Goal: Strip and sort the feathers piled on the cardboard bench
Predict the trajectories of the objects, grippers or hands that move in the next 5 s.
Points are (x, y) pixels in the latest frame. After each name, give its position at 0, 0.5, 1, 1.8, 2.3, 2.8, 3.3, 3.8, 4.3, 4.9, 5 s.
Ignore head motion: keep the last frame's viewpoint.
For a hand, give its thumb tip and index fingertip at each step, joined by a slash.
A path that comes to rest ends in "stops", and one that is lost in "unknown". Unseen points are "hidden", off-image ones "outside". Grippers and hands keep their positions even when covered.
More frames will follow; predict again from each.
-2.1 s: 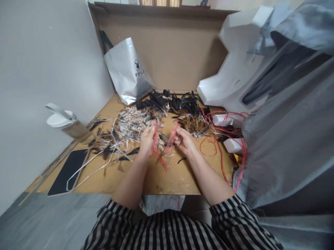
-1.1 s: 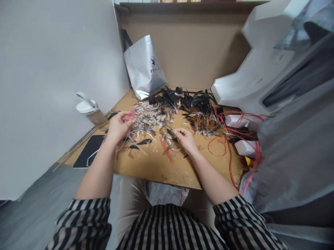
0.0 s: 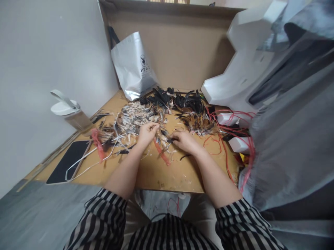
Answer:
small bunch of brown and black feathers: (164, 134) (165, 134) (165, 133) (163, 128) (161, 128) (163, 126) (164, 127) (165, 128) (164, 128) (158, 125) (157, 125)
left hand: (158, 126)/(160, 127) (157, 126)/(159, 126) (163, 129)/(164, 129) (165, 133)/(163, 134) (163, 131)/(163, 132) (164, 131)/(163, 133) (165, 134)/(165, 135) (166, 133)/(167, 135) (167, 135)/(165, 136) (160, 128)/(158, 129) (160, 128)/(158, 129)

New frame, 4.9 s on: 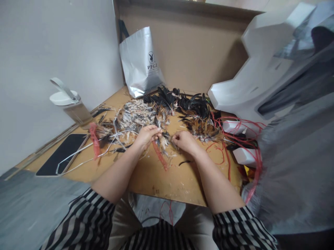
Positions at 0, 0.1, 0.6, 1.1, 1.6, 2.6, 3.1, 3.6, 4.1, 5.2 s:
small bunch of brown and black feathers: (159, 126) (159, 126) (161, 127) (165, 130) (165, 128) (166, 130) (166, 129) (165, 129) stops
left hand: (162, 129)/(159, 130) (162, 129)/(159, 130) (163, 131)/(161, 132) (166, 136)/(163, 135) (166, 134)/(163, 134) (168, 136)/(166, 136) (167, 135)/(166, 135) (166, 134)/(164, 133) (167, 134)/(163, 132) (166, 132)/(162, 129)
right hand: (175, 140)/(175, 143) (179, 141)/(180, 144) (176, 138)/(176, 139) (168, 133)/(168, 135) (170, 131)/(169, 134) (168, 131)/(170, 135) (170, 130)/(172, 136) (169, 130)/(171, 137) (167, 132)/(168, 135) (168, 132)/(169, 134)

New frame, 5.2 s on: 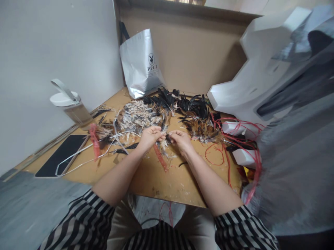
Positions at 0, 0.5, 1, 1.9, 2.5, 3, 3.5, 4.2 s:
small bunch of brown and black feathers: (163, 128) (162, 127) (166, 129) (166, 129) (167, 131) (164, 130) (161, 128) (156, 125)
left hand: (166, 133)/(162, 130) (165, 132)/(161, 128) (168, 135)/(165, 133) (168, 136)/(165, 134) (169, 138)/(169, 138) (164, 134)/(164, 134) (162, 131)/(161, 131) (158, 128)/(158, 128)
right hand: (169, 133)/(169, 135) (167, 134)/(169, 136) (169, 133)/(169, 134) (167, 134)/(169, 135) (168, 133)/(170, 135) (165, 137)/(166, 134) (167, 135)/(169, 134) (161, 146)/(162, 147)

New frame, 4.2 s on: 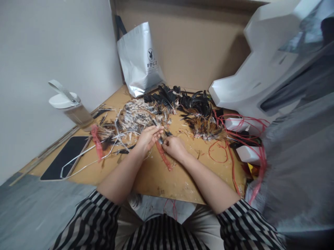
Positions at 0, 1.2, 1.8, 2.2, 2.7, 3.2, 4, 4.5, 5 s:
small bunch of brown and black feathers: (158, 124) (161, 127) (166, 128) (167, 130) (168, 128) (167, 128) (169, 131) (168, 129) (168, 128)
left hand: (160, 127)/(160, 127) (165, 130)/(162, 131) (167, 132)/(166, 133) (167, 134)/(168, 133) (168, 136)/(169, 134) (169, 134)/(167, 134) (170, 137)/(171, 138) (170, 134)/(169, 136) (174, 135)/(170, 138)
right hand: (164, 145)/(165, 147) (170, 137)/(170, 138) (169, 138)/(169, 139) (173, 132)/(173, 132) (171, 133)/(172, 132) (172, 130)/(171, 130) (171, 132)/(172, 135) (173, 131)/(173, 131) (175, 129)/(177, 125)

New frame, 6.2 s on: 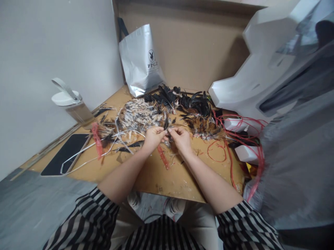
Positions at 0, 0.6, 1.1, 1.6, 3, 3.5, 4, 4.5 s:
left hand: (171, 132)/(168, 134) (169, 132)/(170, 133) (166, 131)/(170, 132) (167, 134)/(168, 133) (172, 135)/(172, 138) (171, 137)/(170, 142) (171, 134)/(173, 136) (171, 135)/(171, 137)
right hand: (170, 129)/(169, 131) (171, 130)/(172, 134) (170, 131)/(169, 132) (168, 133)/(169, 134) (169, 131)/(175, 137) (169, 132)/(172, 138) (172, 129)/(178, 136) (170, 130)/(171, 134)

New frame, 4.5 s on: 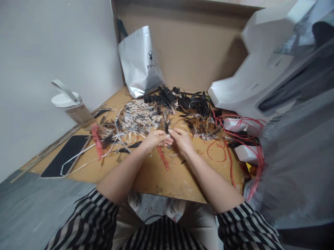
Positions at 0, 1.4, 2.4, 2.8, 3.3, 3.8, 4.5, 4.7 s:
small bunch of brown and black feathers: (167, 128) (154, 122) (163, 127) (165, 127) (164, 126) stops
left hand: (171, 136)/(170, 138) (158, 125)/(158, 126) (166, 132)/(165, 132) (166, 132)/(165, 133) (169, 132)/(167, 134) (165, 131)/(164, 132) stops
right hand: (169, 130)/(171, 135) (175, 136)/(173, 137) (172, 130)/(171, 131) (169, 133)/(168, 133) (170, 130)/(172, 134) (177, 134)/(177, 136) (178, 136)/(178, 139) (178, 135)/(177, 136)

